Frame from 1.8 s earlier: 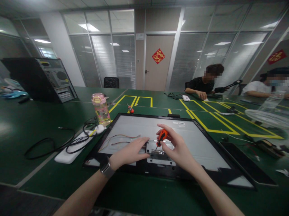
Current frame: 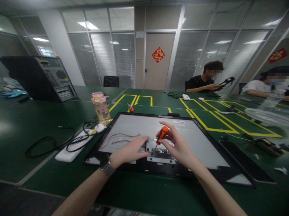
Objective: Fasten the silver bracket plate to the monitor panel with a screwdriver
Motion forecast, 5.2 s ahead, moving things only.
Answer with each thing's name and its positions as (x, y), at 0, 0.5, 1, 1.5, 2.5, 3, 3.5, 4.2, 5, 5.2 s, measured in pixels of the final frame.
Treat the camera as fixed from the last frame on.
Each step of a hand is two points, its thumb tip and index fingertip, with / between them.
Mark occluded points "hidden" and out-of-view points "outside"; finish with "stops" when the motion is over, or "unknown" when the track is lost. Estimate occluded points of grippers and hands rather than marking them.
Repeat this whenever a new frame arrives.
orange and black screwdriver: (161, 137) (183, 130) (186, 139) (186, 139) (179, 140) (180, 139) (182, 140) (200, 131) (190, 148) hidden
right hand: (160, 140)/(159, 123) (186, 126)/(190, 121) (187, 135)/(190, 129) (186, 135)/(190, 129) (179, 141)/(177, 130) (180, 140)/(179, 125) (182, 137)/(182, 123) (201, 131)/(206, 132) (182, 149)/(179, 141) (177, 157)/(168, 139)

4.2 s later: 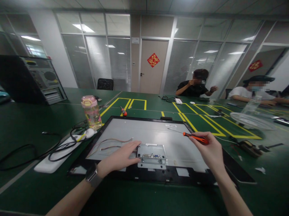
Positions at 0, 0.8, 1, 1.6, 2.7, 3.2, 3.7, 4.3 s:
orange and black screwdriver: (190, 136) (181, 153) hidden hidden (161, 129) (160, 139) (157, 141) (156, 143)
right hand: (190, 136)/(195, 136) (173, 153)/(170, 146) (168, 163)/(160, 144) (166, 161)/(161, 147) (161, 127)/(163, 127) (161, 133)/(163, 126) (158, 136)/(161, 129) (156, 140)/(160, 132)

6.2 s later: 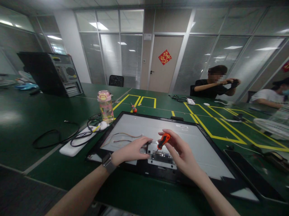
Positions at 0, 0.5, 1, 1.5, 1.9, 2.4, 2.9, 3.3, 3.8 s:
right hand: (167, 144)/(163, 132) (168, 142)/(165, 133) (170, 140)/(168, 133) (169, 140)/(168, 132) stops

